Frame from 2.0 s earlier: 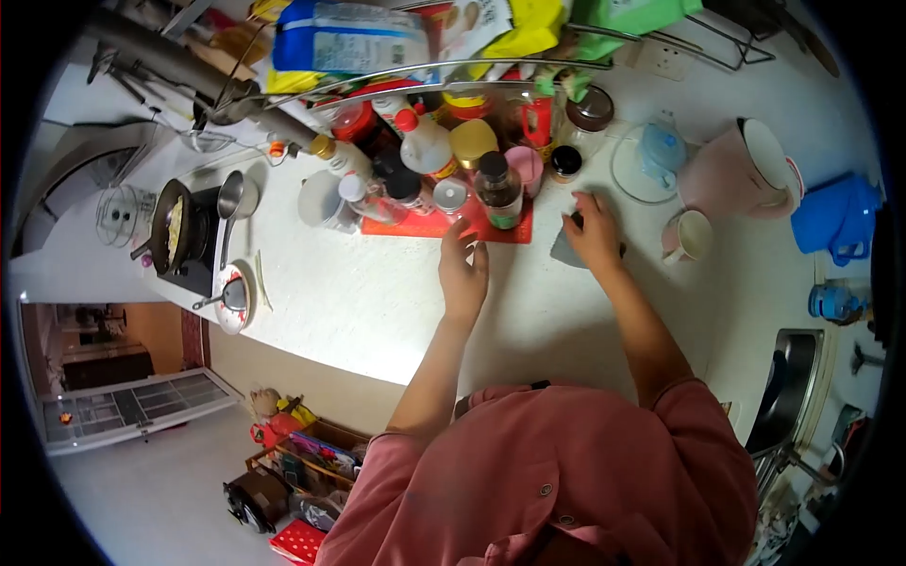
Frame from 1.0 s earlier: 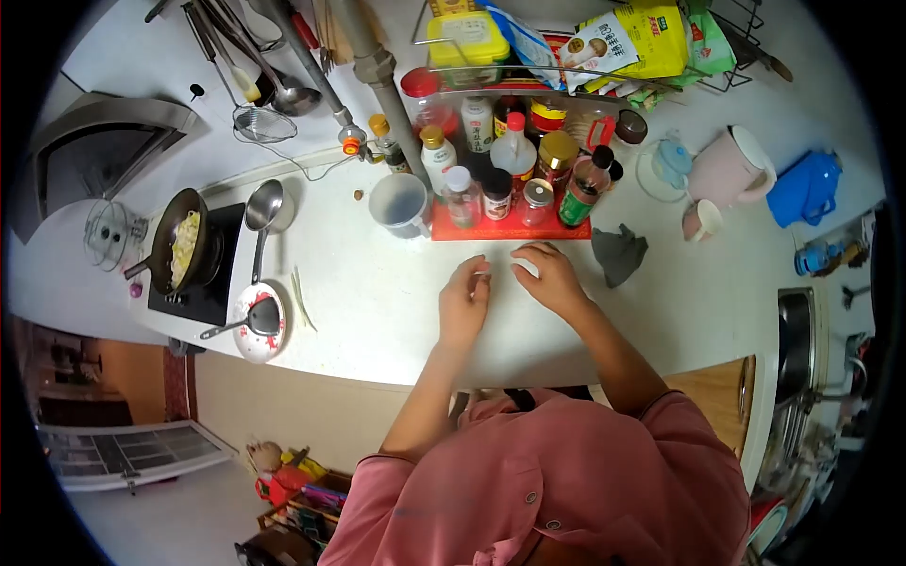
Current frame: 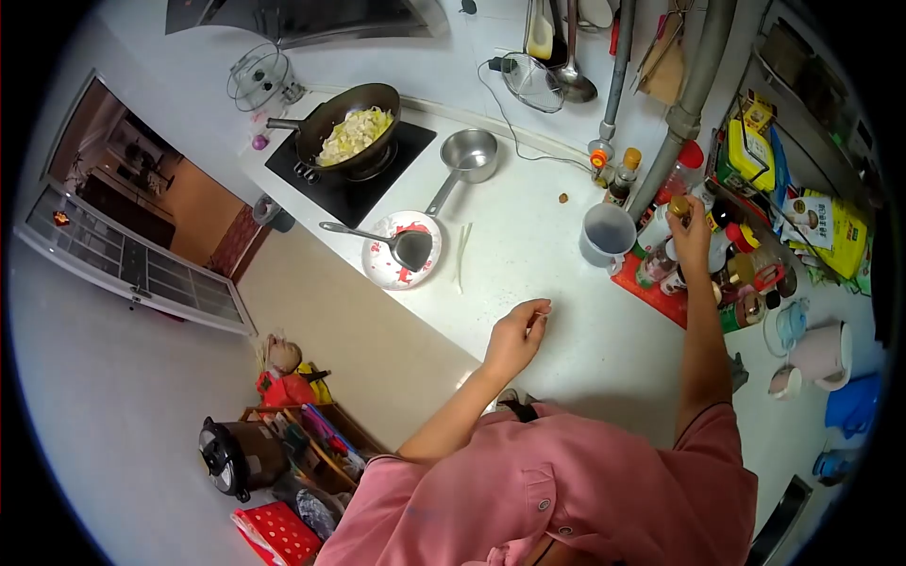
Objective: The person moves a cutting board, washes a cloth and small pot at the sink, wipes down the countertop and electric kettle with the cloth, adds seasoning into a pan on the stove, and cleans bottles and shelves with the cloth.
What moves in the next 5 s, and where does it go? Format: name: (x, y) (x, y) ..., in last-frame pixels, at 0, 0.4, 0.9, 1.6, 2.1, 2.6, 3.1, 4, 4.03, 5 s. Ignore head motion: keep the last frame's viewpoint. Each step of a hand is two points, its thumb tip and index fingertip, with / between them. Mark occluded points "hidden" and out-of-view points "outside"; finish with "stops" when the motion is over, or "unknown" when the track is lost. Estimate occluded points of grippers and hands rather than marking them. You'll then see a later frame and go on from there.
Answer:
white sauce bottle with gold cap: (664, 225) (686, 215) (452, 260) (371, 225) (375, 197) (401, 118) (404, 118) (396, 133) (395, 132) (406, 184)
left hand: (542, 317)/(544, 304) (554, 318)/(555, 297) (456, 305)/(440, 250) (363, 261)/(345, 222) (369, 223)/(357, 190) (341, 197)/(344, 180) (326, 193)/(331, 178) (332, 201)/(340, 189) (332, 201)/(340, 189) (348, 188)/(345, 152)
right hand: (670, 212)/(684, 196) (695, 202)/(724, 175) (433, 220)/(428, 194) (359, 152)/(346, 177) (339, 210)/(359, 183) (392, 130)/(391, 108) (395, 120)/(391, 109) (380, 144)/(382, 128) (381, 139)/(381, 125) (360, 187)/(379, 169)

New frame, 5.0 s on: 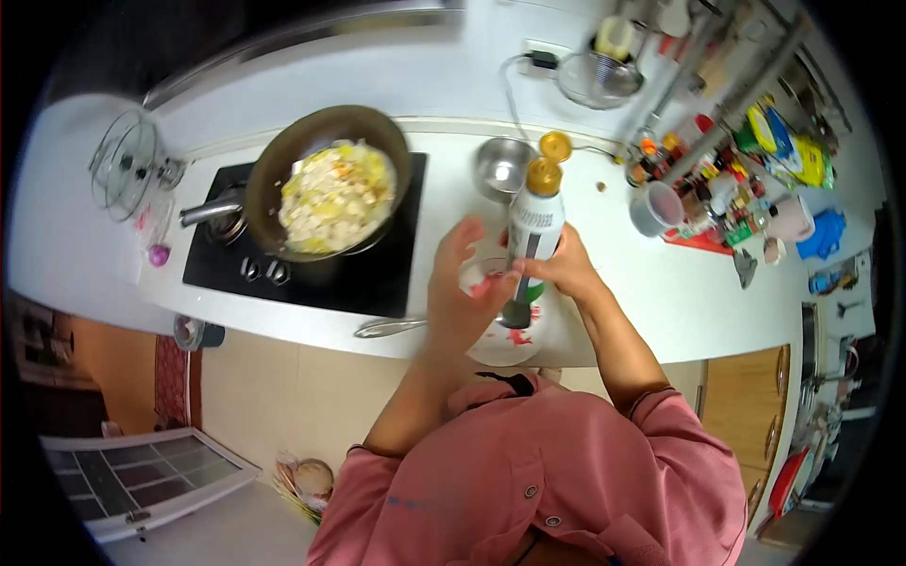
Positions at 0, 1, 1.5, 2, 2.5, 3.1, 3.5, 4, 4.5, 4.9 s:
white sauce bottle with gold cap: (534, 235) (700, 281) (704, 260) (705, 224) (700, 187) stops
small steel pot with long handle: (504, 168) (504, 168) (504, 168) (504, 168) (504, 168) (504, 168) (504, 168) (504, 168) (520, 171) (549, 164)
left hand: (512, 276)/(470, 219) (738, 266)/(741, 253) (724, 256)/(732, 243) (728, 214)/(728, 196) (722, 185)/(724, 169) (709, 192)/(712, 183) (677, 278)/(682, 269) (620, 313)/(624, 303) (451, 364)/(447, 356) (467, 350)/(468, 340)
right hand: (516, 265)/(513, 229) (712, 297)/(701, 264) (718, 265)/(715, 236) (739, 221)/(743, 207) (730, 221)/(734, 204) (719, 220)/(727, 203) (694, 258)/(695, 246) (623, 285)/(618, 277) (548, 233)/(541, 244) (575, 216)/(578, 223)

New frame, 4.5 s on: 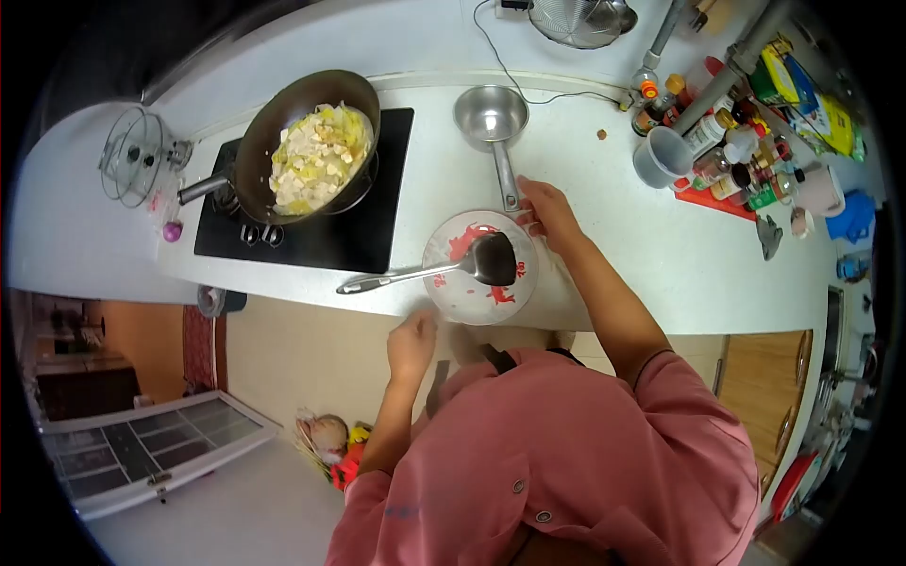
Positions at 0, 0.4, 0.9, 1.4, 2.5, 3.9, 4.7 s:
small steel pot with long handle: (491, 117) (517, 107) (601, 100) (601, 100) (593, 107) (802, 440) hidden
left hand: (428, 321)/(426, 313) (445, 307)/(448, 296) (455, 295)/(456, 287) (454, 296)/(455, 286) (472, 284)/(474, 268) (702, 374)/(692, 388) (797, 403)/(789, 408)
right hand: (524, 182)/(519, 194) (561, 164)/(564, 172) (567, 218)/(581, 199) (584, 178)/(595, 164) (581, 146)/(573, 157) (751, 412)/(751, 398) (777, 444)/(775, 437)

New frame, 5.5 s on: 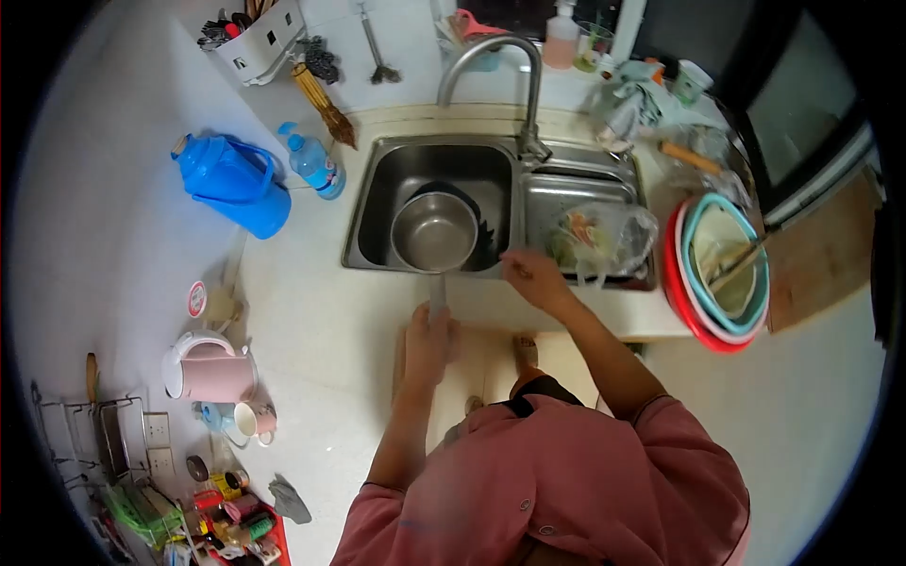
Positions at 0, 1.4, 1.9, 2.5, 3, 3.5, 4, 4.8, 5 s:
small steel pot with long handle: (435, 232) (439, 178) (443, 186) (419, 164) (416, 181) (515, 182) (754, 207) (783, 240) (776, 252)
bunch of chopsticks: (736, 262) (736, 262) (736, 262) (736, 262) (736, 262) (736, 262) (736, 262) (753, 267) (760, 273)
left hand: (445, 308)/(449, 307) (437, 245)/(440, 251) (439, 250)/(436, 246) (414, 251)/(406, 232) (393, 261)/(390, 253) (456, 268)/(456, 242) (669, 257)/(674, 246) (718, 273)/(714, 278) (713, 280)/(707, 290)
right hand: (508, 273)/(504, 258) (513, 191)/(515, 150) (503, 206)/(500, 173) (482, 230)/(476, 210) (471, 265)/(467, 258) (507, 268)/(503, 255) (709, 267)/(710, 246) (727, 295)/(724, 285) (734, 300)/(732, 294)

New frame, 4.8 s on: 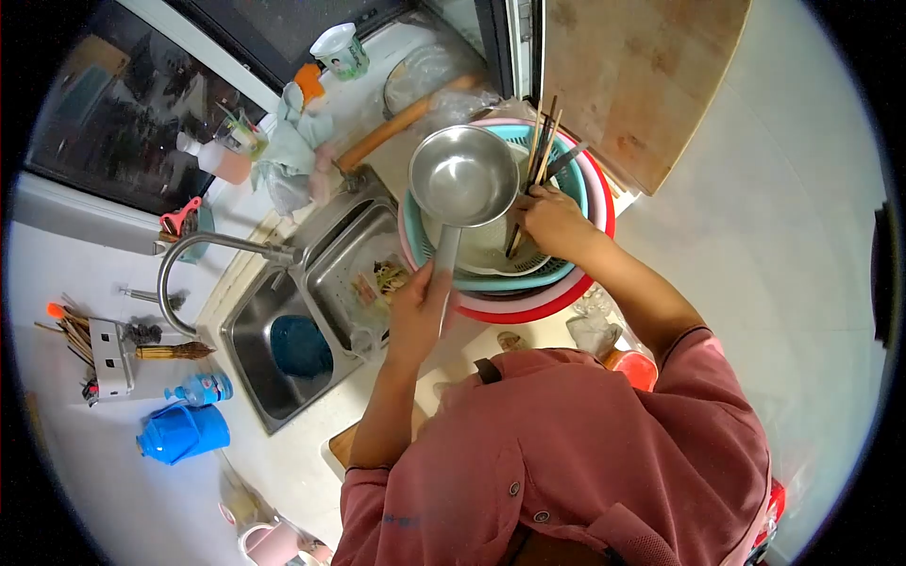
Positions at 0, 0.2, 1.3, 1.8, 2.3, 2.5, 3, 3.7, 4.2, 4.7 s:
small steel pot with long handle: (463, 175) (478, 193) (371, 409) hidden hidden hidden hidden hidden hidden hidden
bunch of chopsticks: (535, 173) (541, 181) (427, 430) hidden hidden hidden hidden hidden hidden hidden
left hand: (445, 273)/(454, 273) (452, 279)/(459, 289) (326, 474)/(301, 468) outside outside outside outside outside unknown
right hand: (533, 228)/(523, 218) (540, 233)/(535, 226) (322, 463)/(305, 456) outside outside outside outside outside unknown

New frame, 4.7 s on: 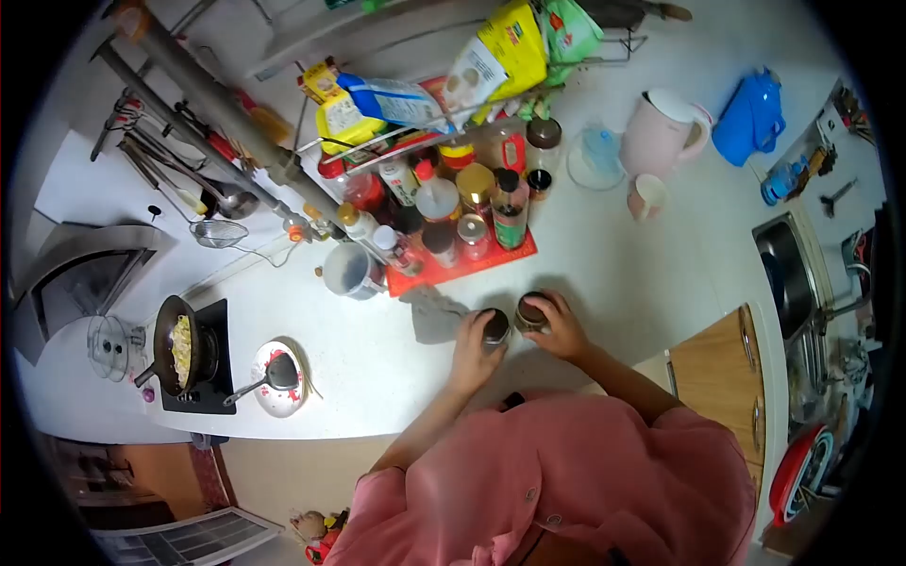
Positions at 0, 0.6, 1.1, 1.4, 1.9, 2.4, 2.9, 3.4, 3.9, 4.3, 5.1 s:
dark green blister pack: outside outside outside outside (466, 172) (542, 343) (552, 340) stops
green plastic clip: outside outside outside (370, 7) (554, 242) (592, 310) (605, 309) stops
red and clear snack packet: outside outside outside outside outside outside outside outside (607, 230) (586, 278) (597, 261)
left hand: (501, 348)/(489, 313) (515, 337)/(499, 303) (346, 57)/(325, 6) outside (426, 164)/(456, 129) (538, 346)/(546, 331) outside outside (596, 259)/(601, 230) (577, 256)/(583, 240) outside
right hand: (527, 335)/(529, 299) (537, 326)/(538, 289) (485, 37)/(464, 4) outside (561, 248)/(546, 227) (580, 291)/(578, 273) outside outside (628, 256)/(619, 231) (600, 279)/(588, 264) outside

